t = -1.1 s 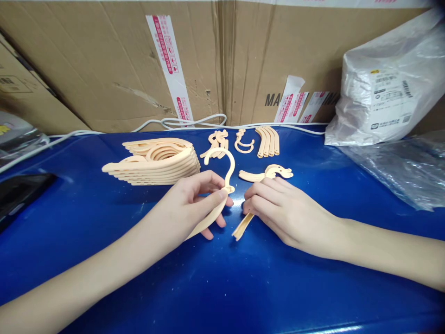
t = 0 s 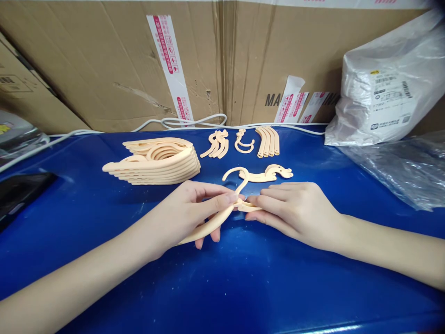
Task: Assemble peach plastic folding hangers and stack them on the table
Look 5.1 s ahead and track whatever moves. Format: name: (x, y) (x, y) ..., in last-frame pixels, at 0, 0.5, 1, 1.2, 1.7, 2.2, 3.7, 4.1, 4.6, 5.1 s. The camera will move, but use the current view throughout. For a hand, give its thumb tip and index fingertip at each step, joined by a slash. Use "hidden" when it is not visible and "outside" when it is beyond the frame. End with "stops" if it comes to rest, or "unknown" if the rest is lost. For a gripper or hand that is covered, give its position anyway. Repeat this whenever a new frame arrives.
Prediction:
peach hanger body with hook: (224, 213) (225, 217) (225, 216) (225, 217) (225, 216) (227, 218) (230, 215) (229, 214) (236, 210) (267, 209)
curved peach hanger arm: (256, 209) (255, 214) (257, 213) (257, 213) (258, 212) (256, 214) (252, 217) (266, 215) (267, 190) (269, 154)
left hand: (242, 196)/(246, 205) (251, 205)/(243, 212) (243, 199)/(243, 209) (243, 200)/(246, 208) (244, 200)/(244, 206) (247, 203)/(242, 211) (244, 207)/(240, 222) (244, 216)/(235, 221) (248, 217)/(230, 222) (259, 230)/(248, 219)
right hand: (249, 215)/(252, 209) (250, 223)/(259, 218) (251, 220)/(255, 213) (251, 221)/(255, 213) (252, 218)/(257, 211) (250, 221)/(260, 214) (251, 223)/(254, 220) (247, 225)/(260, 216) (256, 210)/(262, 193) (271, 176)/(274, 180)

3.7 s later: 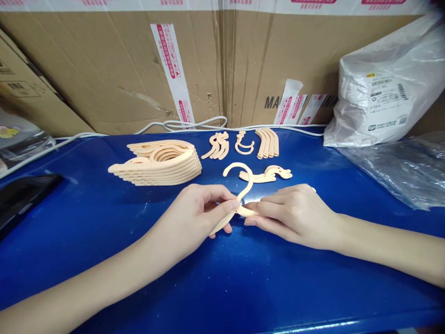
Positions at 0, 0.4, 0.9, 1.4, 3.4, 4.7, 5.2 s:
peach hanger body with hook: (231, 212) (231, 211) (237, 207) (266, 206) (287, 203) (265, 198) (260, 200)
curved peach hanger arm: (252, 213) (264, 211) (265, 188) (267, 155) (281, 163) (273, 164) (268, 157)
small peach hanger clip: (257, 178) (257, 178) (257, 178) (257, 178) (232, 193) (227, 206) (233, 202)
small peach hanger clip: (280, 171) (280, 171) (280, 171) hidden (246, 183) (238, 191) (238, 191)
left hand: (244, 204)/(241, 218) (244, 212)/(236, 218) (248, 213)/(231, 218) (258, 225)/(249, 216) (236, 195)/(235, 193) (233, 208)/(229, 209) (238, 205)/(241, 206)
right hand: (250, 219)/(254, 217) (247, 221)/(260, 213) (255, 206)/(261, 191) (269, 175)/(272, 179) (288, 212)/(291, 212) (264, 204)/(263, 201) (259, 207)/(255, 200)

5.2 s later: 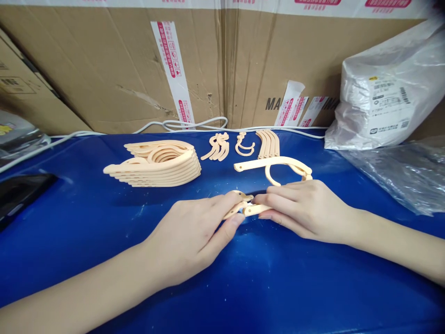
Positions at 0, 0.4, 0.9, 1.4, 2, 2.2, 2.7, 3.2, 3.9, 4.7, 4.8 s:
peach hanger body with hook: (263, 208) (264, 213) (259, 213) (260, 214) (261, 213) (261, 215) (261, 217) (261, 215) (263, 219) (269, 222) (270, 224)
curved peach hanger arm: (273, 161) (275, 167) (268, 173) (271, 176) (272, 180) (272, 181) (270, 181) (271, 180) (270, 172) (262, 162) (262, 165)
small peach hanger clip: (235, 210) (237, 216) hidden hidden hidden (238, 219) (236, 221) (236, 223) (202, 219) (154, 214) (154, 215)
left hand: (240, 213)/(243, 214) (250, 222)/(236, 212) (240, 220)/(230, 210) (242, 219)/(231, 208) (240, 218)/(225, 219) (242, 218)/(226, 218) (244, 224)/(225, 221) (250, 226)/(225, 226) (238, 214)/(230, 238) (221, 237)/(219, 242) (220, 241)/(220, 244)
right hand: (263, 215)/(257, 206) (263, 219)/(261, 212) (259, 219)/(259, 216) (260, 221)/(260, 222) (262, 220)/(260, 222) (260, 221)/(261, 222) (260, 224)/(263, 226) (261, 221)/(265, 223) (269, 228)/(258, 212) (279, 182)/(261, 179) (278, 183)/(261, 179)

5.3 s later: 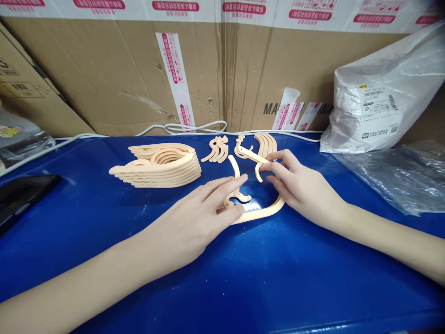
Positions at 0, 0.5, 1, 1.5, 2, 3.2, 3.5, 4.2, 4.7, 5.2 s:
peach hanger body with hook: (263, 213) (263, 231) (269, 226) (272, 226) (266, 220) (224, 186) (225, 185) (223, 187) (223, 187) (216, 185)
curved peach hanger arm: (259, 159) (256, 169) (264, 162) (261, 168) (257, 187) (236, 221) (234, 214) (228, 208) (228, 222) (233, 222)
small peach hanger clip: (236, 175) (249, 196) (263, 205) (270, 220) (248, 206) (235, 186) (236, 187) (235, 190) (234, 186) hidden
small peach hanger clip: (239, 197) (239, 197) (239, 197) (239, 197) (239, 197) (239, 197) (251, 201) (287, 208) (291, 204) (274, 190)
left hand: (211, 211)/(236, 215) (243, 246)/(243, 238) (238, 238)/(260, 235) (237, 236)/(257, 242) (234, 208)/(238, 216) (224, 199)/(223, 188) (223, 194)/(224, 179) (220, 191)/(222, 190) (225, 195)/(224, 190) (241, 227)/(240, 224)
right hand: (273, 178)/(262, 171) (269, 186)/(258, 181) (276, 180)/(263, 179) (276, 184)/(267, 188) (280, 196)/(264, 200) (257, 222)/(236, 197) (263, 199)/(249, 179) (274, 196)/(251, 191) (265, 192)/(286, 190) (267, 194)/(272, 197)

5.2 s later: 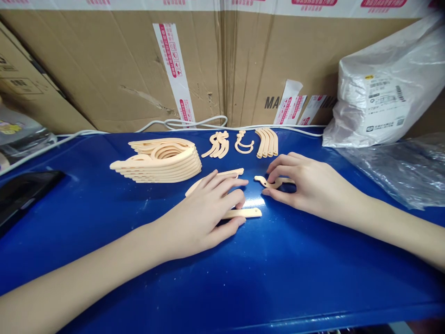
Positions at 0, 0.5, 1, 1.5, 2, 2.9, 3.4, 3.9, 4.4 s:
curved peach hanger arm: (233, 213) (233, 206) (233, 203) (234, 199) (236, 200) (239, 201) (241, 202) (241, 203) (241, 206)
small peach hanger clip: (274, 183) (266, 187) (271, 175) (262, 190) (264, 190) (265, 195) (263, 197) (261, 200) (261, 207)
left hand: (241, 218)/(239, 216) (243, 210)/(234, 212) (241, 204)/(230, 210) (241, 200)/(232, 207) (243, 202)/(233, 208) (240, 206)/(240, 210) (240, 208)/(239, 213) (240, 207)/(239, 213) (239, 211)/(240, 216)
right hand: (268, 186)/(272, 189) (262, 190)/(265, 191) (271, 182)/(279, 188) (262, 190)/(275, 205) (261, 192)/(274, 205) (256, 202)/(268, 208) (256, 206)/(266, 204) (257, 204)/(268, 203) (253, 212)/(265, 202)

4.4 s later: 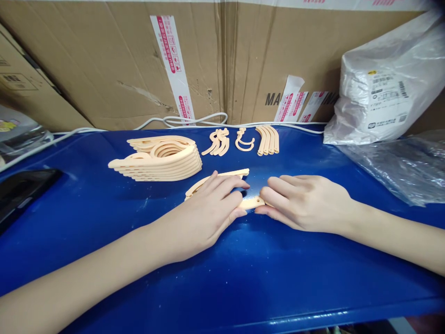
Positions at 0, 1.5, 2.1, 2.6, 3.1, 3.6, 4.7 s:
peach hanger body with hook: (218, 177) (215, 178) (212, 177) (215, 177) (221, 183) (222, 186) (256, 188)
curved peach hanger arm: (245, 204) (236, 230) (236, 227) (240, 238) (237, 217) (236, 216) (252, 215)
small peach hanger clip: hidden (232, 170) (226, 169) (227, 170) (234, 178) (238, 184) (237, 188)
small peach hanger clip: (267, 204) hidden (243, 205) (248, 229) (241, 207) (247, 194) (237, 204)
left hand: (243, 209)/(244, 214) (223, 195)/(236, 188) (227, 188)/(227, 170) (233, 192)/(229, 172) (236, 200)/(236, 178) (235, 196)/(238, 180) (244, 216)/(247, 176)
right hand: (258, 210)/(269, 200) (274, 235)/(270, 234) (268, 223)/(257, 232) (270, 253)/(268, 252) (262, 219)/(249, 220) (263, 209)/(249, 211) (259, 214)/(242, 184)

